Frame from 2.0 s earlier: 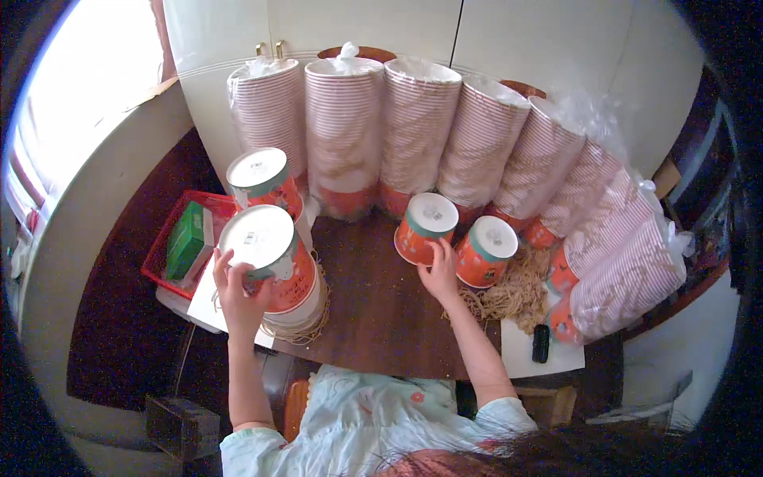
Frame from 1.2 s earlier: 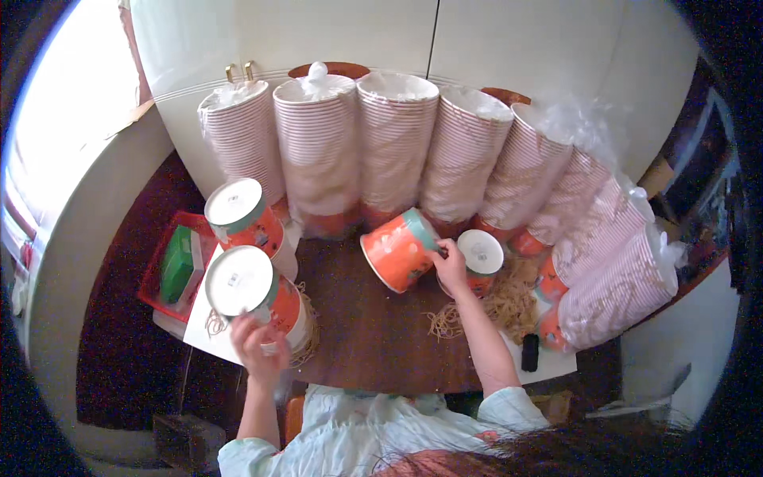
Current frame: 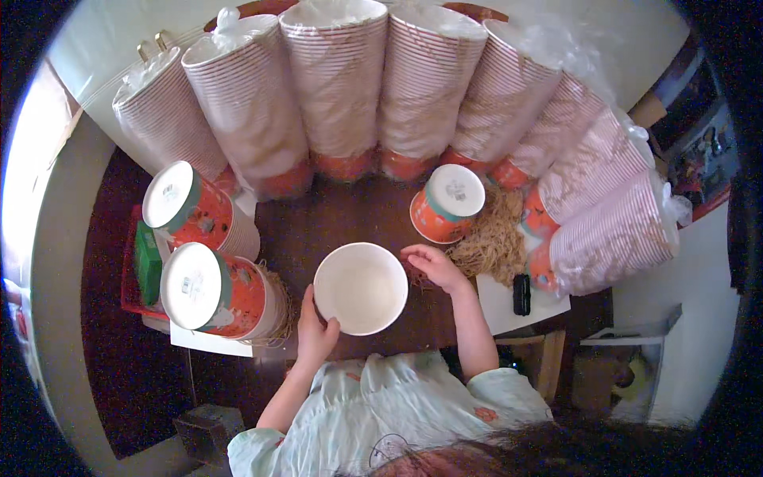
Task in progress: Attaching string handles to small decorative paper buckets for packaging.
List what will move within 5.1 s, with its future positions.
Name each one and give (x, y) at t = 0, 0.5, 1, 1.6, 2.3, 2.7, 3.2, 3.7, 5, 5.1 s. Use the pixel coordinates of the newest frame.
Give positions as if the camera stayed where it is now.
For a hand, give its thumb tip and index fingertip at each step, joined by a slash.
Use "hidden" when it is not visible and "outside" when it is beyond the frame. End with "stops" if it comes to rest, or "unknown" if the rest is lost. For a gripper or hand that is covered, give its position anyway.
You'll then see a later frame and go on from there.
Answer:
orange paper bucket with teal band: (360, 289) (354, 300) (374, 301) (385, 298) stops
piece of tan twine: hidden (415, 271) (414, 265) (411, 286) (409, 291) (409, 288) stops
left hand: (331, 317)/(308, 286) (331, 327)/(302, 299) (339, 322)/(321, 296) (340, 315)/(352, 326) (342, 319)/(341, 319) (334, 310)/(337, 304) (335, 312)/(337, 306) stops
right hand: (408, 259)/(402, 253) (423, 281)/(423, 278) (418, 272)/(421, 268) (357, 322)/(357, 316) (350, 316)/(350, 312) stops

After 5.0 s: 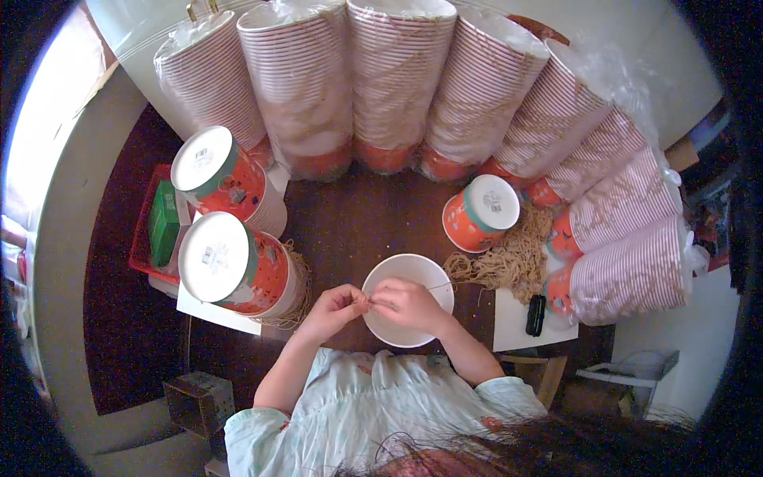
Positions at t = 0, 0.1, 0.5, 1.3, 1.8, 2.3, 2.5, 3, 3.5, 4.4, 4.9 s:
piece of tan twine: (434, 287) (433, 287) (431, 293) (427, 294) (427, 293) (430, 293) (429, 291) (428, 291) (428, 295) (361, 336) (343, 342)
left hand: (365, 303)/(365, 305) (363, 302)/(362, 303) (358, 304)/(352, 299) (354, 312)/(349, 306) (351, 305)/(351, 297) (352, 308)/(356, 307) (355, 310)/(359, 310) (361, 314)/(363, 307) (345, 297)/(344, 296) (351, 332)/(353, 324) (356, 311)/(357, 305)
right hand: (379, 304)/(376, 297) (376, 307)/(375, 302) (366, 317)/(371, 312) (365, 306)/(371, 304) (365, 307)/(368, 303) (368, 306)/(371, 293) (367, 316)/(367, 303) (370, 306)/(370, 303) (372, 306)/(372, 307) (357, 351)/(349, 347) (345, 391)/(339, 387)

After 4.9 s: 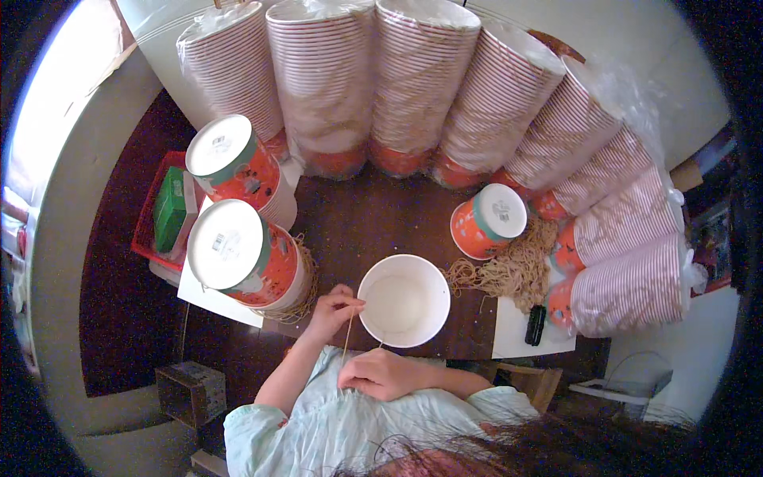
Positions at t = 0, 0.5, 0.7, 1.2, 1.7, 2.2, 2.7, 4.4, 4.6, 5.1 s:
orange paper bucket with teal band: (404, 301) (404, 301) (406, 300) (415, 292) (428, 314) stops
piece of tan twine: (348, 339) (462, 354) (462, 357) (463, 305) (401, 296) (394, 307) (390, 300) (377, 305) (393, 302) (392, 296)
left hand: (361, 309)/(362, 304) (349, 297)/(356, 287) (377, 267)/(382, 255) (378, 272)/(386, 251) (383, 305)/(384, 293) (387, 306)/(386, 303) (380, 295)/(381, 290) (351, 294)/(354, 295) (386, 308)/(390, 300) (382, 297)/(380, 296)
right hand: (348, 387)/(343, 383) (515, 396)/(499, 394) (546, 399)/(527, 403) (487, 299)/(477, 291) (416, 297)/(412, 291) (402, 310)/(403, 294) (395, 307)/(399, 304) (405, 309)/(403, 298) (405, 308)/(400, 301) (397, 304)/(398, 298)

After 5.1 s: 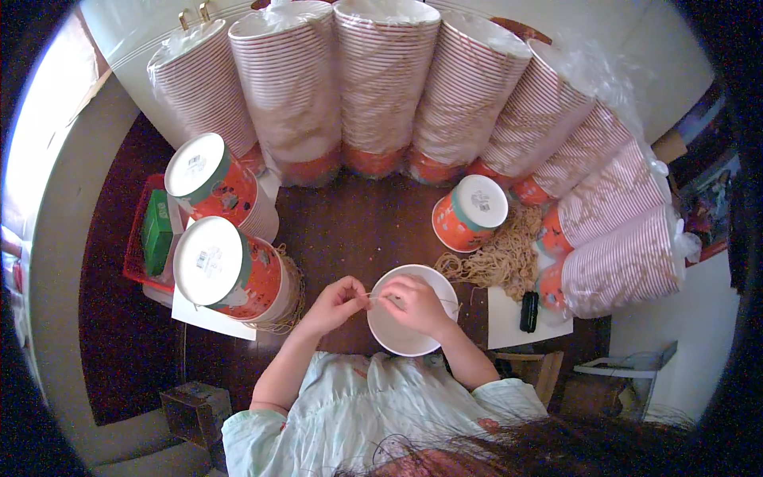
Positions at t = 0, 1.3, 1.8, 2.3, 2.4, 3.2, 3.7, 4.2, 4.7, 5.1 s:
orange paper bucket with teal band: (412, 310) (407, 295) (406, 260) (402, 265) (402, 265) (402, 265) (402, 265) (402, 265) (401, 264) (395, 264)
piece of tan twine: (377, 297) (365, 281) (362, 242) (363, 244) (362, 246) (361, 263) (362, 262) (359, 262) (355, 263) (417, 266)
left hand: (367, 299)/(365, 298) (357, 291)/(355, 283) (350, 247)/(351, 240) (359, 252)/(355, 243) (358, 255)/(352, 244) (352, 263)/(346, 253) (349, 263)/(344, 256) (352, 262)/(350, 259) (342, 256)/(342, 256) (339, 273)/(340, 274)
right hand: (382, 304)/(383, 298) (368, 286)/(369, 283) (362, 246)/(363, 244) (364, 248)/(365, 246) (365, 252)/(366, 250) (364, 264)/(363, 258) (361, 263)/(360, 258) (365, 257)/(367, 257) (369, 263)/(371, 262) (365, 283)/(361, 276)

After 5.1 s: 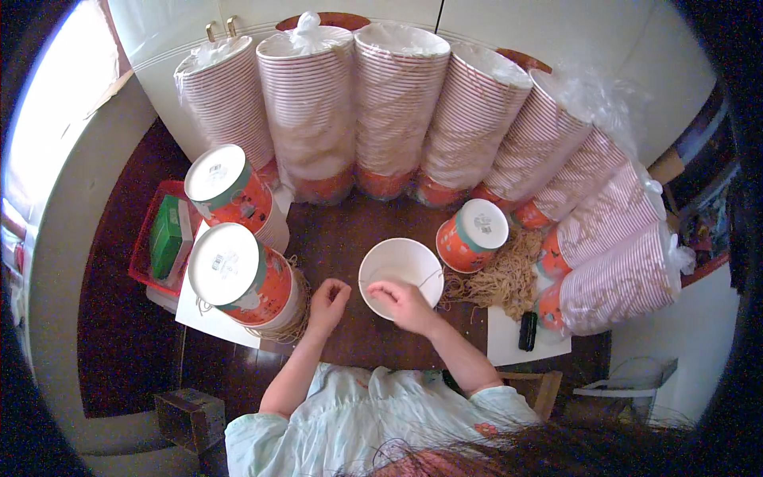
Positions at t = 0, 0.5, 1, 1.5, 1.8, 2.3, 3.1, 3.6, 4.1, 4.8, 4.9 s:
orange paper bucket with teal band: (402, 279) (393, 289) (393, 294) (393, 292) (389, 290) (396, 295) (206, 235) (235, 271) stops
orange paper bucket with teal band: (472, 236) (472, 236) (472, 236) (472, 236) (472, 236) (472, 236) (472, 236) (472, 236) (471, 234) (390, 283) (388, 285)
piece of tan twine: (422, 283) (412, 308) (421, 296) (362, 285) (369, 282) (372, 295) hidden hidden hidden hidden hidden
left hand: (347, 286)/(347, 288) (347, 303)/(352, 313) (345, 289)/(344, 299) (353, 294)/(350, 289) (347, 294)/(344, 292) (356, 288)/(353, 293) (189, 292)/(187, 295) (219, 313)/(184, 298) (236, 302)/(215, 296) (325, 286)/(313, 251) (326, 286)/(315, 250)
right hand: (372, 296)/(369, 289) (361, 343)/(353, 338) (375, 306)/(370, 304) (372, 281)/(367, 278) (381, 278)/(380, 272) (381, 292)/(374, 289) (286, 338)/(275, 331) (344, 322)/(331, 308) (467, 249)/(475, 234) (432, 249)/(418, 248) (424, 255)/(411, 255)

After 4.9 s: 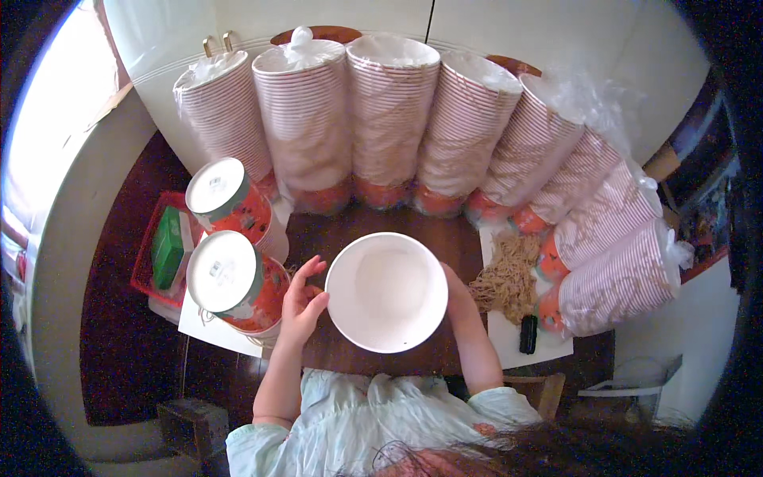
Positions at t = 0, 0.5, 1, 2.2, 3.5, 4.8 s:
orange paper bucket with teal band: (386, 292) (370, 319) (370, 335) (385, 348) (387, 342) (404, 307)
left hand: (326, 294)/(315, 259) (333, 284)/(329, 281) (340, 294)/(336, 292) (367, 310)/(356, 309) (361, 306)/(353, 304) (367, 302)/(355, 284)
right hand: (421, 263)/(409, 263) (410, 280)/(406, 286) (409, 289)/(402, 284) (377, 300)/(372, 303) (391, 294)/(385, 293) (509, 213)/(511, 210)

